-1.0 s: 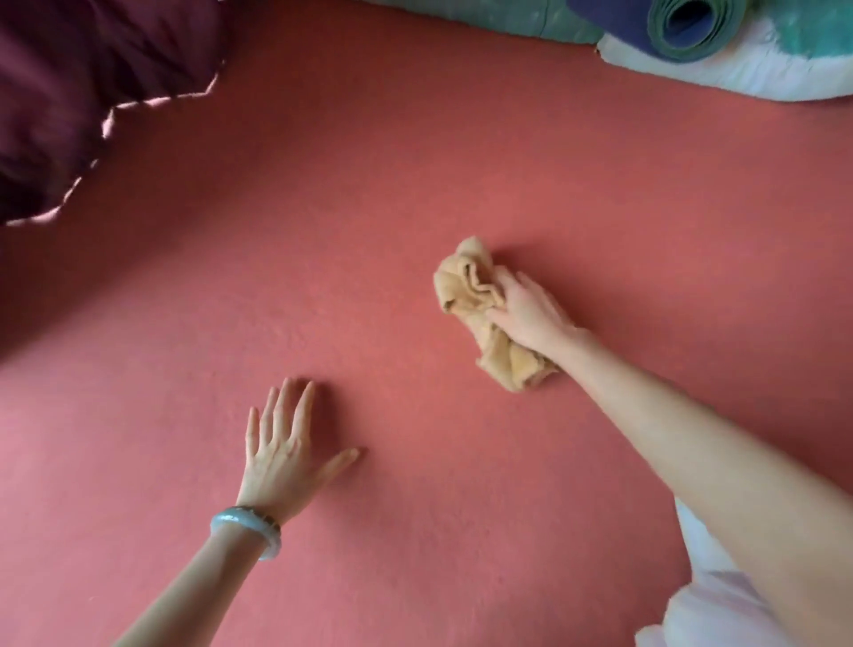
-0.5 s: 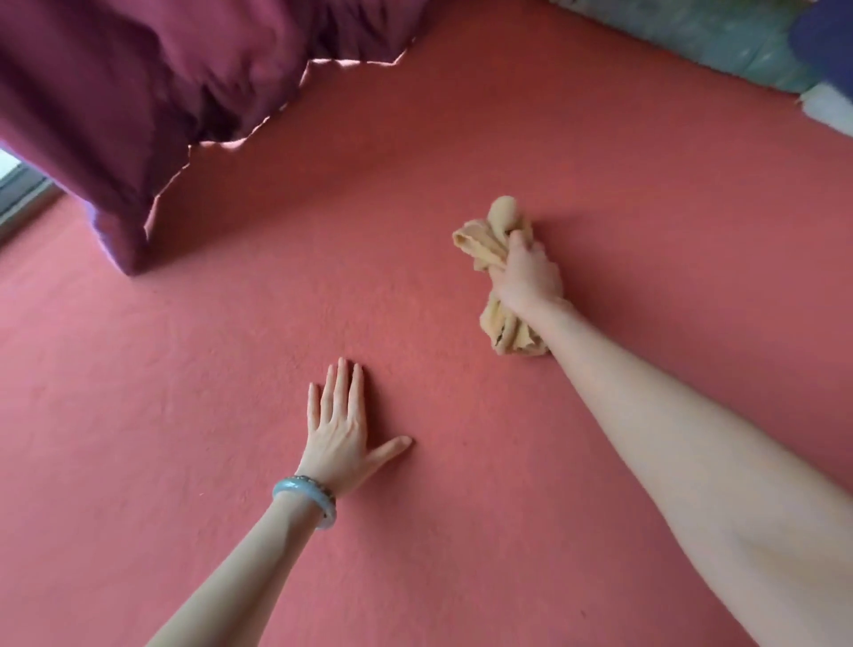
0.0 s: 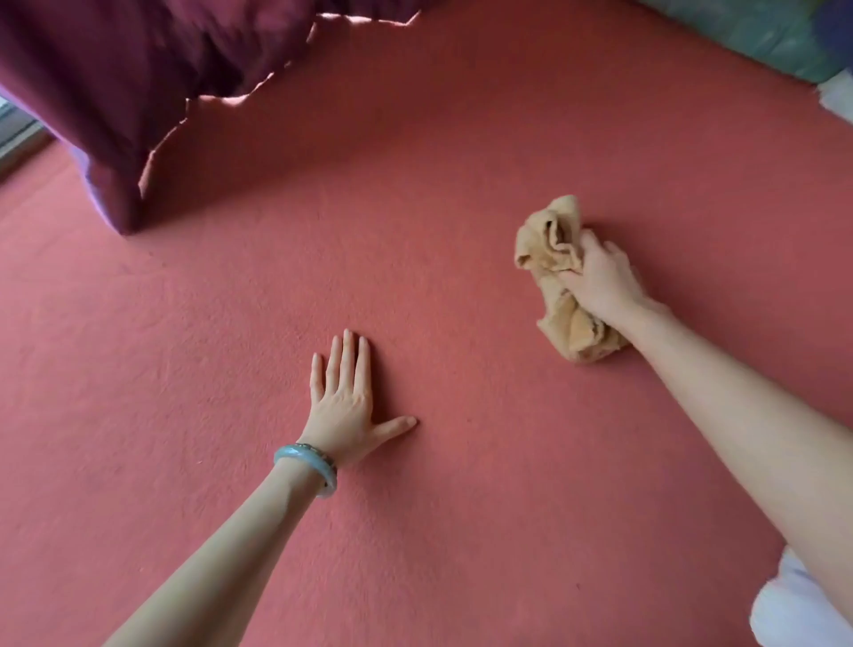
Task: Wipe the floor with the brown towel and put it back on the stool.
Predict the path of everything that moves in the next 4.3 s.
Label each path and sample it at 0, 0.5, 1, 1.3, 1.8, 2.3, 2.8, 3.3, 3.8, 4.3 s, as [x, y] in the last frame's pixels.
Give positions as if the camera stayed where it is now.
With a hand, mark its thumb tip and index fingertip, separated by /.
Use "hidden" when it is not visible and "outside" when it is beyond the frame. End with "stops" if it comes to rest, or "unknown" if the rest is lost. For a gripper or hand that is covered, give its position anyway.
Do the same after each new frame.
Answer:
brown towel: [564, 280] [443, 379] [454, 412] [529, 336] hidden hidden hidden hidden hidden hidden
left hand: [414, 419]/[358, 335] [406, 440]/[361, 350] [401, 479]/[346, 390] [484, 306]/[447, 321] unknown
right hand: [559, 272]/[577, 251] [433, 390]/[446, 346] [447, 396]/[447, 373] [511, 325]/[517, 289] unknown

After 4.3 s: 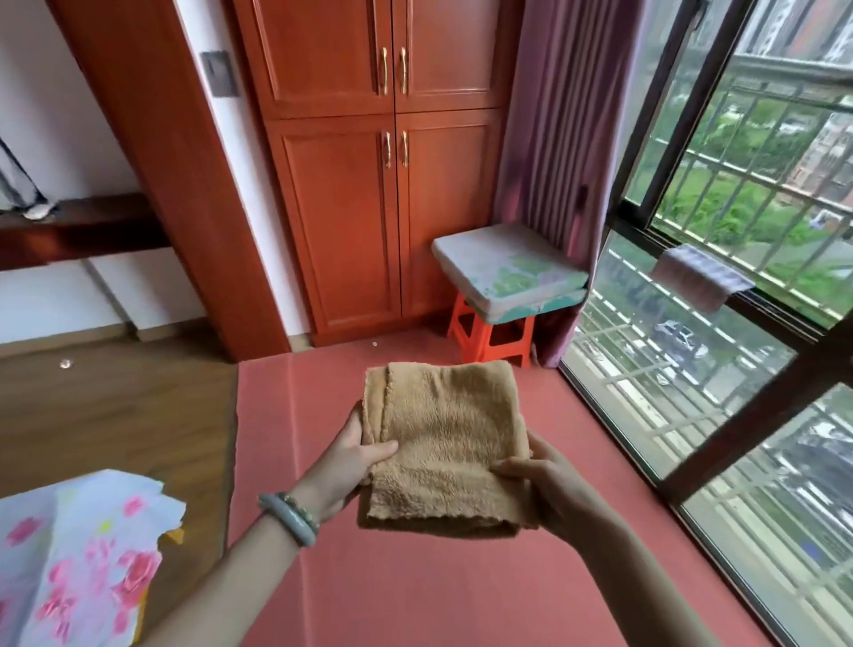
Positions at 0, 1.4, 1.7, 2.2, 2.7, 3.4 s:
brown towel: [444, 448] [425, 196] [446, 193] [491, 197] [503, 232] [498, 252]
left hand: [401, 444]/[385, 394] [408, 195]/[410, 183] [431, 192]/[436, 182] [473, 198]/[485, 190] [488, 226]/[500, 223] [485, 249]/[500, 248]
right hand: [493, 474]/[482, 436] [436, 198]/[441, 198] [452, 193]/[460, 195] [495, 196]/[504, 200] [509, 242]/[515, 241] [495, 255]/[517, 260]

